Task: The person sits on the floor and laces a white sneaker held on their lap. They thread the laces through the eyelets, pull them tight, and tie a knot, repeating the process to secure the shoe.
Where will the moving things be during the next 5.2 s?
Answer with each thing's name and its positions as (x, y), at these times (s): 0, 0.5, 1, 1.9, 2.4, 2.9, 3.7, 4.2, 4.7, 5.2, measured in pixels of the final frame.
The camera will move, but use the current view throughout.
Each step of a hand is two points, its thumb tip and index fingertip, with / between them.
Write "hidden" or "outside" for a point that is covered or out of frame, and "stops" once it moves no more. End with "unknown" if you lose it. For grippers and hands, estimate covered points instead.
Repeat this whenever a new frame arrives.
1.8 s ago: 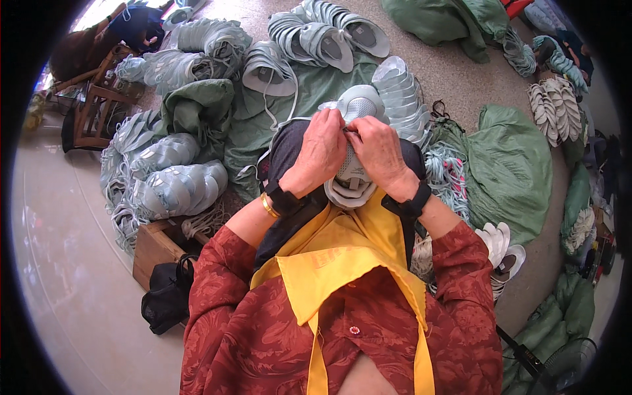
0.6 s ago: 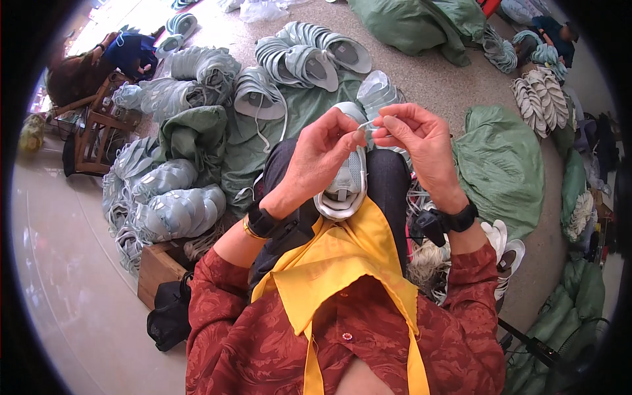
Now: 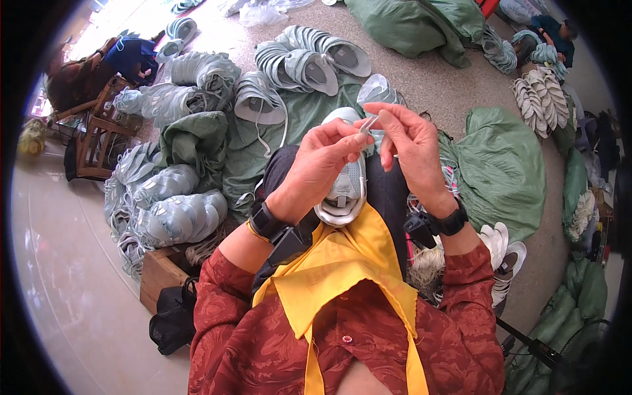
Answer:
pale blue flat shoelace: (367, 124) (364, 126) (348, 145) (373, 108) (380, 112) (388, 129) (330, 155) (341, 150) stops
left hand: (362, 135)/(361, 139) (364, 139)/(361, 140) (331, 162)/(321, 152) (321, 147)/(318, 145) (337, 139)/(330, 137) (340, 143)/(328, 141) (223, 172)/(214, 171) (324, 142)/(321, 133) (323, 140)/(321, 141) (327, 143)/(319, 153)
right hand: (376, 116)/(367, 108) (365, 129)/(364, 129) (360, 130)/(360, 134) unknown

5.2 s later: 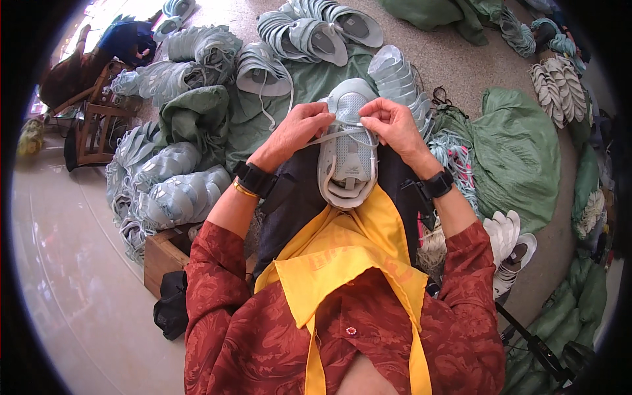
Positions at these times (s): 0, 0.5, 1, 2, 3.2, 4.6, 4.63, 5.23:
left hand: (335, 117)/(326, 129) (337, 120)/(325, 128) (331, 121)/(324, 121) (330, 121)/(332, 117) (329, 143)/(323, 139) (290, 140)/(284, 136) (288, 137)/(283, 134) (219, 160)/(213, 158)
right hand: (362, 118)/(361, 114) (372, 114)/(367, 112) (378, 140)/(383, 134) (399, 158)/(405, 157) (379, 119)/(381, 120) (387, 135)/(388, 131) (393, 132)/(393, 128) (476, 172)/(476, 167)

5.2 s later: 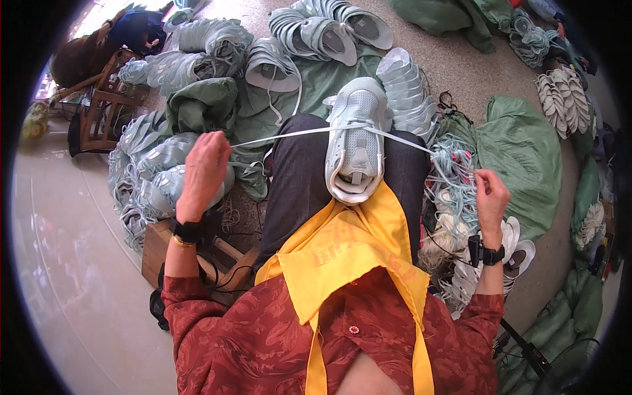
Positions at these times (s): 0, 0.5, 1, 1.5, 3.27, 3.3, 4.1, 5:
left hand: (227, 149)/(221, 146) (136, 159)/(132, 160) (122, 159)/(119, 163) (131, 138)/(129, 138) (332, 122)/(332, 123) (332, 121)/(332, 122) (337, 126)/(335, 124) (337, 126)/(330, 124)
right hand: (479, 175)/(479, 171) (505, 201)/(505, 198) (513, 212)/(513, 208) (488, 201)/(487, 204) (380, 132)/(382, 127) (380, 132)/(382, 127) (382, 132)/(386, 132) (378, 138)/(384, 130)

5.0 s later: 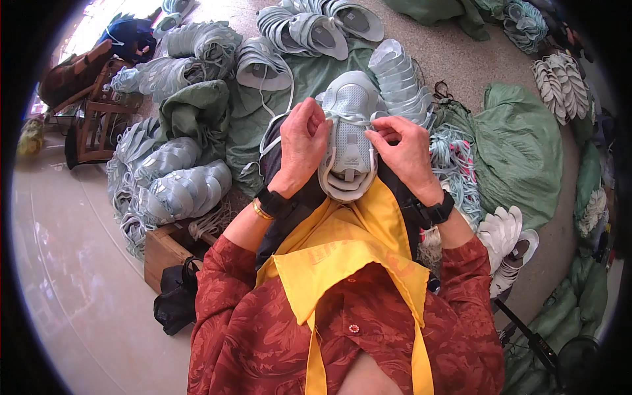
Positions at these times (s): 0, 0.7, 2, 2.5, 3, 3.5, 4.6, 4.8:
pale blue flat shoelace: (349, 119) (348, 119) (342, 124) (401, 116) (390, 109) (351, 124) stops
left hand: (328, 123)/(320, 121) (339, 141)/(327, 125) (329, 130)/(328, 121) (342, 134)/(338, 127) (366, 126)/(370, 125) (284, 98)/(287, 108) (332, 125)/(328, 122) (335, 130)/(329, 125)
right hand: (370, 132)/(376, 124) (376, 133)/(375, 125) (349, 129)/(353, 124) (476, 113)/(458, 111) (446, 84)/(425, 84) (477, 140)/(472, 145) (386, 143)/(385, 136) (384, 144)/(384, 140)

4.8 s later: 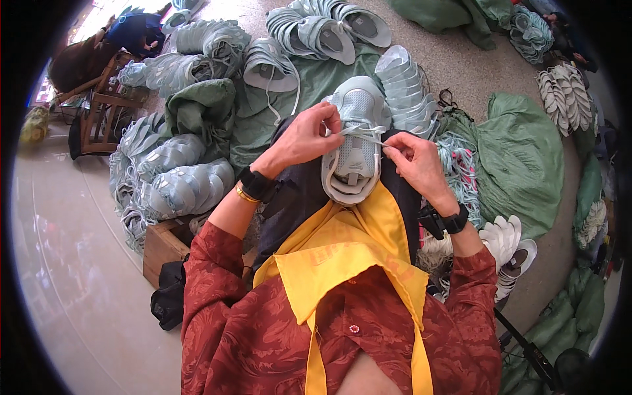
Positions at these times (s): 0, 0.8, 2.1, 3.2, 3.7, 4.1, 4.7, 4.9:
left hand: (340, 134)/(334, 129) (340, 130)/(337, 122) (343, 135)/(337, 128) (342, 137)/(334, 135) (343, 138)/(334, 135) (332, 145)/(323, 138) (296, 153)/(289, 152) (293, 146)/(285, 143)
right hand: (387, 149)/(387, 145) (386, 147)/(387, 145) (407, 162)/(410, 149) (382, 130)/(381, 126) (378, 133)/(377, 123) (373, 141)/(374, 128) (384, 156)/(385, 145) (390, 154)/(389, 145)

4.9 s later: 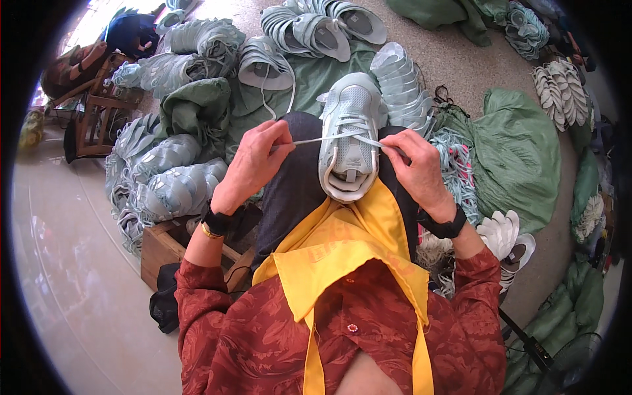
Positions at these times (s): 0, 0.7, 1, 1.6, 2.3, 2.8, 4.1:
left hand: (290, 144)/(282, 141) (249, 149)/(242, 146) (200, 163)/(196, 161) (146, 171)/(143, 170) (147, 146)/(144, 146) (281, 169)/(276, 171) (322, 129)/(318, 131)
right hand: (388, 151)/(387, 141) (438, 150)/(438, 144) (483, 169)/(482, 163) (504, 191)/(501, 183) (478, 180)/(476, 181) (418, 167)/(411, 161) (379, 134)/(380, 131)

